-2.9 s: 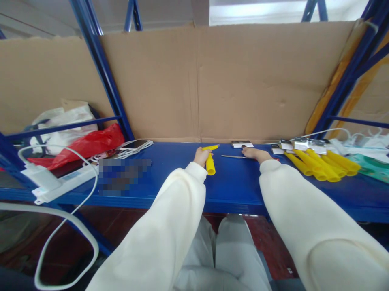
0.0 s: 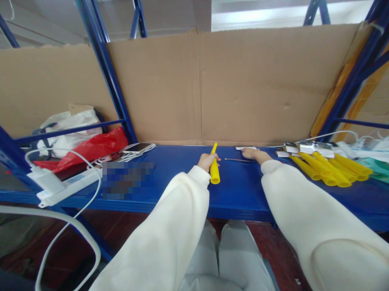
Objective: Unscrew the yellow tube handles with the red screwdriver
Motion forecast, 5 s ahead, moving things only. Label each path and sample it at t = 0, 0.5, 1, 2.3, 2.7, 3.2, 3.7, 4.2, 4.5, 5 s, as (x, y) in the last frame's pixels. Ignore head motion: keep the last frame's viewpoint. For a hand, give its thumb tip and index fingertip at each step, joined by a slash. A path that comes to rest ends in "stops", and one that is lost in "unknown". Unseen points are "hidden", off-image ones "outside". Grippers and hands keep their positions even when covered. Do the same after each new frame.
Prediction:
yellow tube scraper handle: (214, 166) (212, 166) (203, 166) stops
red-handled screwdriver: (249, 161) (249, 161) (252, 161) (241, 158) stops
left hand: (217, 157)/(219, 154) (216, 154)/(218, 153) (211, 160)/(213, 160) (212, 161)/(214, 162) stops
right hand: (241, 152)/(238, 151) (262, 152)/(257, 154) (255, 164)/(260, 164) (246, 159)/(247, 158) (246, 159)/(247, 158) (246, 159)/(247, 158) (246, 164)/(248, 161) (247, 161)/(249, 160) (246, 162)/(250, 160) (251, 159)/(251, 157)

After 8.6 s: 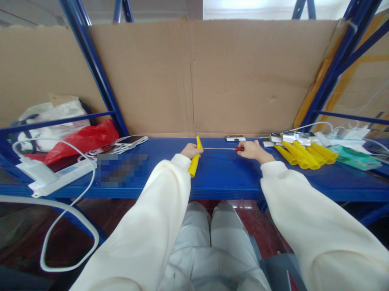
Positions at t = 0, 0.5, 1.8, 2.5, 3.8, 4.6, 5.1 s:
right hand: (239, 151)/(238, 151) (239, 151)/(238, 151) (241, 154)/(240, 152) (219, 152)/(219, 149) (211, 151)/(211, 152) (226, 143)/(223, 143) (243, 145)/(243, 146)

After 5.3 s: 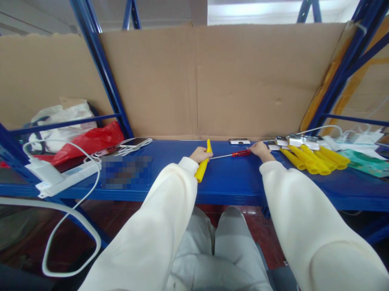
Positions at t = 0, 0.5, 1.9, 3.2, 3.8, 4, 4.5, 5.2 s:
red-handled screwdriver: (230, 155) (230, 155) (234, 154) (230, 154) (234, 142) stops
left hand: (211, 157)/(210, 158) (212, 157)/(211, 157) (206, 148)/(199, 141) (204, 150)/(200, 143) (205, 151)/(201, 143) stops
right hand: (248, 149)/(248, 150) (252, 144)/(249, 144) (237, 151)/(233, 153) (235, 156)/(234, 156) (240, 148)/(238, 145) (239, 148)/(238, 146) (239, 148)/(238, 146) (237, 151)/(239, 150)

